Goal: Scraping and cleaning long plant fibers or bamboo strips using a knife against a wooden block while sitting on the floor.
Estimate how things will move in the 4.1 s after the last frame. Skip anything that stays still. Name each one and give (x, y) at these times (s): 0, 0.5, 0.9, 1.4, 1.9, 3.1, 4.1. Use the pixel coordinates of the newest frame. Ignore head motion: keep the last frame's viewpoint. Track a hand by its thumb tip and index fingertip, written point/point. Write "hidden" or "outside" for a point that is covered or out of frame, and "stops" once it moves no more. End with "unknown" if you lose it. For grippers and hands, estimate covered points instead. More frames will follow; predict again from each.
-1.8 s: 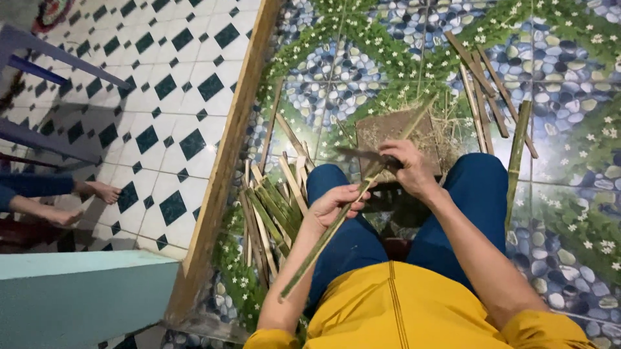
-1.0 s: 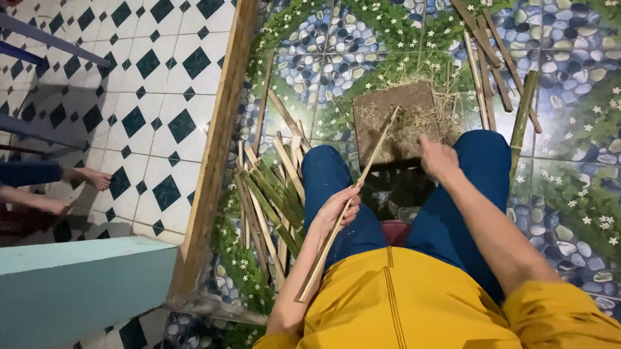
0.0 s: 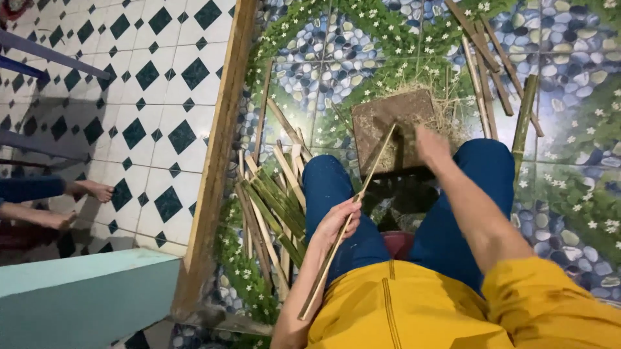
dark-bladed knife: (409, 134) (386, 170) (404, 140) (394, 163) (377, 166) (405, 150) (411, 129)
left hand: (361, 204)/(363, 195) (354, 191)/(361, 206) (351, 190)/(357, 206) (352, 199)/(367, 207) (346, 196)/(364, 206) (355, 202)/(363, 198) (354, 201)/(364, 195)
right hand: (419, 142)/(419, 140) (400, 183)/(399, 180) (417, 159)/(418, 154) (402, 165)/(408, 184) (400, 177)/(394, 170) (417, 162)/(418, 158) (426, 146)/(426, 144)

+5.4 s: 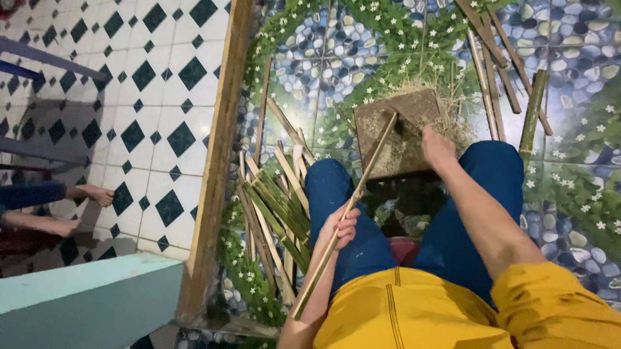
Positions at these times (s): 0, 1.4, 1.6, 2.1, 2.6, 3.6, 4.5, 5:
dark-bladed knife: (413, 125) (413, 145) (412, 129) (419, 134) (409, 151) (409, 135) (401, 175) (396, 160)
left hand: (349, 211)/(353, 206) (360, 212)/(359, 194) (359, 212)/(359, 195) (360, 215)/(361, 198) (362, 219)/(361, 196) (352, 205)/(363, 197) (359, 208)/(369, 201) (356, 202)/(367, 205)
right hand: (428, 145)/(428, 142) (426, 160)/(426, 159) (426, 147)/(427, 147) (433, 153)/(436, 149) (427, 173)/(427, 165) (417, 155)/(417, 149) (407, 187)/(413, 182) (411, 184)/(412, 173)

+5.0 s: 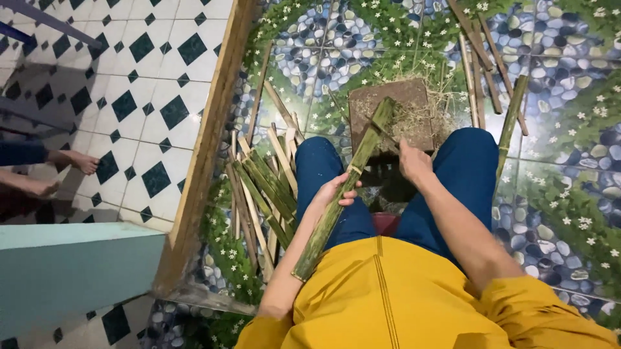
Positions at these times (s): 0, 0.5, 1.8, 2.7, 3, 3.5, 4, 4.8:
dark-bladed knife: (390, 139) (388, 147) (390, 145) (402, 132) (397, 136) (398, 143) (373, 171) (386, 153)
left hand: (349, 173)/(360, 178) (349, 173)/(360, 177) (345, 180)/(355, 187) (342, 181)/(352, 188) (343, 178)/(354, 186) (341, 177)/(348, 188) (342, 179)/(350, 177) (338, 184)/(347, 177)
right hand: (402, 161)/(404, 152) (401, 165)/(399, 156) (401, 166)/(401, 156) (416, 154)/(417, 147) (403, 160)/(408, 153) (406, 159)/(404, 152) (387, 183)/(383, 172) (396, 169)/(397, 156)

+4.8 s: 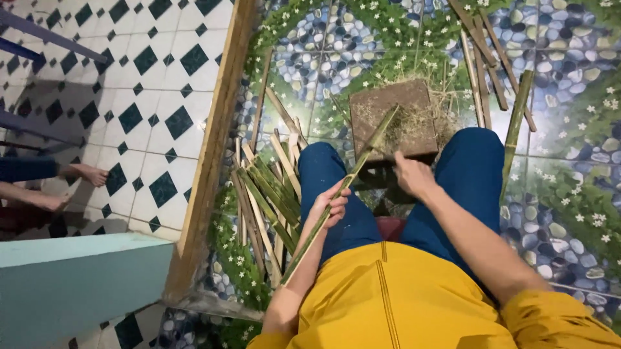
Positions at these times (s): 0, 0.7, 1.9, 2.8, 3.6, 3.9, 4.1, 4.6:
dark-bladed knife: (388, 156) (410, 137) (395, 148) (410, 125) (394, 152) (389, 150) (385, 165) (372, 173)
left hand: (340, 189)/(349, 182) (339, 191)/(347, 184) (343, 184)/(352, 178) (342, 185)/(350, 181) (349, 184)/(358, 176) (353, 182)/(359, 175) (354, 184)/(355, 175) (358, 190)/(357, 179)
right hand: (399, 172)/(399, 159) (419, 151)/(422, 146) (407, 166)/(404, 155) (418, 146)/(423, 142) (408, 171)/(410, 157) (404, 169)/(403, 163) (400, 178)/(398, 171) (398, 189)/(394, 183)

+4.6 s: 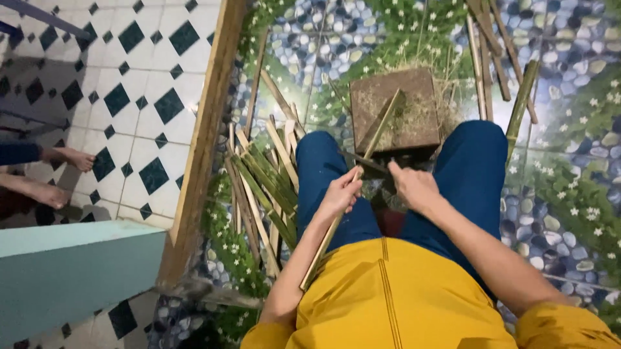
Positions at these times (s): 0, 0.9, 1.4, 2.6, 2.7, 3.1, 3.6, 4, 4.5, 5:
dark-bladed knife: (374, 165) (418, 108) (390, 160) (394, 143) (410, 123) (411, 125) (403, 136) (383, 151) (376, 159) (374, 153)
left hand: (359, 182)/(358, 170) (362, 185)/(363, 172) (367, 189)/(369, 168) (361, 186)/(364, 173) (362, 186)/(363, 173) (364, 186)/(364, 181) (365, 183)/(362, 169) (364, 184)/(365, 168) (371, 168)/(372, 164) (367, 166)/(368, 162)
right hand: (400, 182)/(396, 176) (429, 129)/(431, 124) (419, 169)/(411, 162) (409, 158)/(406, 151) (421, 141)/(423, 132) (411, 144)/(424, 146) (418, 157)/(416, 148) (404, 168)/(399, 157) (399, 171)/(392, 159) (397, 167)/(392, 156)

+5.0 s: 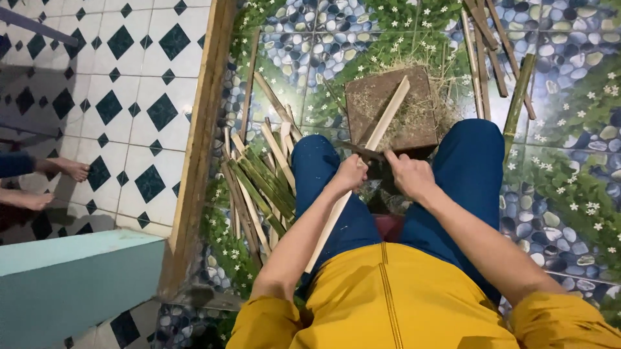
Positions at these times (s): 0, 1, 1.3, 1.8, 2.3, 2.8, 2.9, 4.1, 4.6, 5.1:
split bamboo strip: (358, 170) (367, 155) (368, 159) (366, 159) (371, 152) (368, 157) stops
dark-bladed knife: (371, 153) (373, 158) (397, 121) (413, 102) (379, 156) (427, 93) (431, 112) (408, 123) (410, 118) (414, 114)
right hand: (395, 166)/(389, 155) (402, 171)/(394, 164) (419, 140)/(416, 135) (431, 126)/(431, 117) (408, 167)/(399, 160) (439, 117)/(440, 107) (436, 130)/(435, 122) (417, 143)/(418, 132) (427, 145)/(425, 139) (424, 133)/(423, 122)

